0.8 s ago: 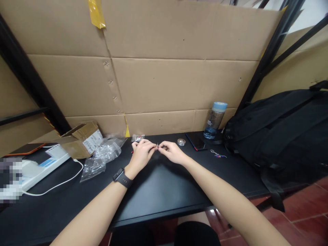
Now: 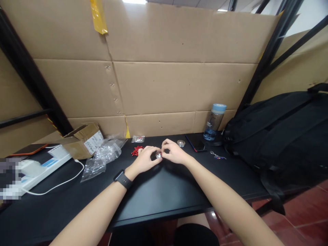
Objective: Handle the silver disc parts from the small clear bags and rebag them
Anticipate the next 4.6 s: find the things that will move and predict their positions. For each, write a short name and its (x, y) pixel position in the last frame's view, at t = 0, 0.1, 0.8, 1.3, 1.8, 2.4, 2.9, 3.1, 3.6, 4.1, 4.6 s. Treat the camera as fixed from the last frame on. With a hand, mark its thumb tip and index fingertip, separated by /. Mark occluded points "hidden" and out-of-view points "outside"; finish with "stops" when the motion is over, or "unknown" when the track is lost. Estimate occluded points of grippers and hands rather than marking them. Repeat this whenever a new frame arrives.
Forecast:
silver metal disc: (159, 156) (158, 156) (169, 155) (170, 155) (171, 154) (171, 154) (171, 154) (171, 154) (171, 154) hidden hidden
silver metal disc: (180, 143) (180, 143) hidden hidden hidden (180, 143) (177, 139) (176, 139) (162, 140) (155, 146) (155, 148)
small clear plastic bag: hidden hidden (115, 146) (139, 140) (157, 147) stops
small red plastic pin: (161, 153) (161, 154) (167, 153) (171, 152) (172, 152) (172, 152) (172, 152) (172, 152) hidden hidden hidden
small red plastic pin: hidden hidden hidden hidden hidden hidden hidden (139, 153) (154, 149) stops
left hand: (162, 158)/(162, 154) (163, 159)/(162, 156) (121, 142)/(120, 141) (137, 142)/(140, 136) (150, 149)/(154, 147) (154, 154)/(157, 155) (139, 153)/(139, 151) (139, 156)/(139, 155) (154, 149)/(153, 148) stops
right hand: (163, 154)/(163, 155) (163, 153)/(164, 154) (170, 153)/(167, 150) (172, 152)/(171, 153) (175, 147)/(174, 145) (180, 145)/(180, 142) (177, 143)/(176, 138) (177, 143)/(175, 138) (163, 147)/(163, 138) (157, 153)/(157, 142) (158, 150)/(158, 152)

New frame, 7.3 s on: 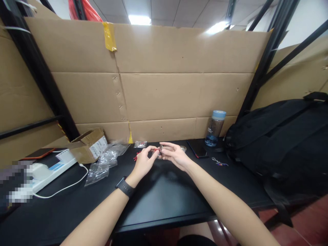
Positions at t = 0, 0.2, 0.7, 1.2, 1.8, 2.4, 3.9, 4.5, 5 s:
silver metal disc: (161, 150) (169, 144) (177, 159) (170, 160) hidden hidden hidden hidden hidden
silver metal disc: (159, 151) (168, 144) (176, 160) (169, 160) hidden hidden hidden hidden hidden
small clear plastic bag: (159, 153) (159, 153) (167, 155) (165, 154) (163, 156) (162, 158) (162, 156) (152, 143) (152, 143)
small red plastic pin: (156, 150) (165, 145) hidden hidden hidden hidden hidden hidden hidden
left hand: (158, 151)/(159, 151) (165, 162)/(165, 154) (169, 172)/(174, 166) (169, 174)/(174, 167) (165, 174)/(171, 169) (159, 159)/(159, 160) (152, 154)/(154, 150) (141, 154)/(141, 155) (148, 151)/(148, 152)
right hand: (163, 151)/(161, 144) (168, 148)/(166, 140) (178, 163)/(176, 160) (173, 162)/(172, 158) (167, 156)/(169, 152) (167, 160)/(167, 159) (164, 157)/(163, 153) (162, 144)/(162, 142) (183, 152)/(181, 146)

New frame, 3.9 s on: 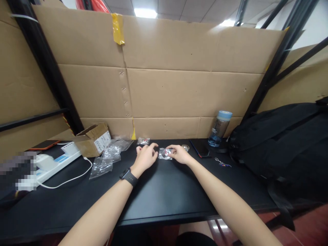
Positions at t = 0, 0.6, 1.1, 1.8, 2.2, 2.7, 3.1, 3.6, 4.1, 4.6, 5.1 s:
small clear plastic bag: (165, 154) (156, 140) stops
silver metal disc: (186, 148) (186, 148) (184, 146) (183, 145) (160, 146) (158, 148) (158, 148) (158, 149) (158, 150) (158, 151) (158, 155)
small red plastic pin: hidden hidden (151, 147) (158, 150) (158, 149) (157, 148) (157, 149) (158, 149) (159, 150) (160, 151) (162, 153)
left hand: (155, 151)/(157, 147) (144, 150)/(144, 151) (151, 148)/(151, 148) (157, 150)/(158, 151) (157, 148)/(159, 149) (156, 149)/(157, 150) (157, 149)/(158, 150) (157, 150)/(158, 151) (157, 150)/(159, 152) (158, 151)/(158, 153) (162, 155)/(163, 152)
right hand: (167, 155)/(165, 151) (164, 141)/(165, 139) (185, 151)/(184, 145) (183, 148)/(182, 142) (162, 154)/(162, 144) (159, 155)/(160, 147) (159, 154)/(160, 147) (159, 155)/(160, 147) (159, 158)/(161, 149) (162, 152)/(160, 152) (165, 151)/(164, 153)

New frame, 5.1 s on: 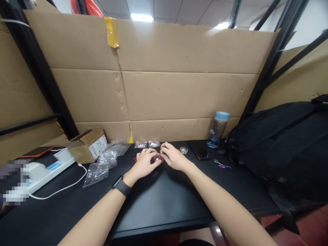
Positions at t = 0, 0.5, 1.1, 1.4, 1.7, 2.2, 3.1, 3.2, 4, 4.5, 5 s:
silver metal disc: (156, 159) (162, 161) (162, 161) (162, 161) (162, 161) (162, 161) hidden hidden (165, 161) (162, 153) (157, 153)
silver metal disc: (183, 150) (183, 149) (182, 149) (183, 149) (182, 150) (157, 152) (158, 157) (158, 162) (158, 161) (154, 154) (156, 153)
small red plastic pin: hidden hidden hidden (152, 150) (157, 154) (155, 154) hidden hidden (157, 158) hidden hidden
left hand: (160, 159)/(161, 155) (146, 153)/(149, 151) (147, 156)/(147, 158) (152, 152)/(152, 153) (158, 155)/(158, 154) (158, 153)/(158, 153) (154, 150)/(157, 150) (156, 152)/(158, 152) (158, 157)/(159, 158) (154, 151)/(153, 153) (155, 150)/(155, 152)
right hand: (163, 155)/(162, 157) (174, 152)/(172, 149) (183, 152)/(181, 149) (184, 154)/(181, 149) (184, 153)/(182, 148) (158, 160)/(157, 148) (161, 156)/(162, 159) (161, 157)/(163, 160) (164, 161)/(162, 160) (164, 152)/(164, 153) (159, 152)/(161, 153)

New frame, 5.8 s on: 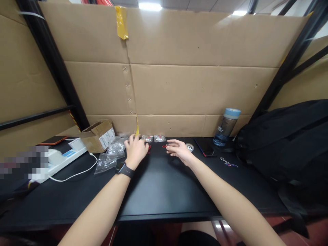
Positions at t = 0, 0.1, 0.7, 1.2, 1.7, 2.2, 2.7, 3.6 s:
silver metal disc: (168, 146) (170, 145) (183, 137) (181, 154) (174, 158) hidden hidden hidden
silver metal disc: (167, 146) (168, 145) (182, 137) (180, 154) (173, 159) hidden hidden hidden
small clear plastic bag: hidden (121, 145) (157, 141) (169, 151) (169, 153) (169, 155) (169, 155) (168, 149)
small red plastic pin: hidden hidden (185, 135) (184, 150) (176, 156) hidden hidden hidden
left hand: (148, 144)/(147, 145) (140, 147)/(137, 149) (157, 145)/(160, 143) (172, 168)/(175, 162) (172, 172)/(176, 165) (170, 171)/(176, 165) (163, 156)/(165, 152) (162, 152)/(162, 145)
right hand: (166, 148)/(167, 142) (169, 146)/(170, 141) (182, 137)/(182, 131) (183, 159)/(180, 153) (178, 162)/(175, 158) (169, 153)/(172, 148) (173, 158)/(171, 151) (174, 152)/(174, 147)

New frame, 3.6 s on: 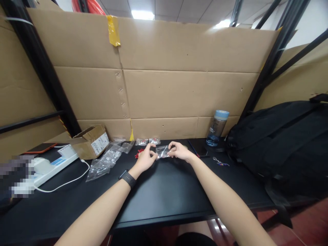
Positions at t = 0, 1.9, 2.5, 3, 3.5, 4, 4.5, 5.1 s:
small clear plastic bag: (162, 152) (165, 141) stops
silver metal disc: hidden hidden (183, 148) (183, 150) (181, 148) (162, 151) stops
small red plastic pin: hidden hidden (145, 151) (158, 155) (157, 153) (158, 152) stops
left hand: (157, 154)/(157, 148) (137, 149)/(137, 151) (143, 156)/(143, 159) (157, 155)/(158, 155) (157, 153)/(157, 154) stops
right hand: (168, 154)/(169, 150) (169, 144)/(164, 141) (183, 152)/(181, 146) (183, 154)/(183, 150) (183, 151)/(180, 146) (166, 153)/(163, 146) stops

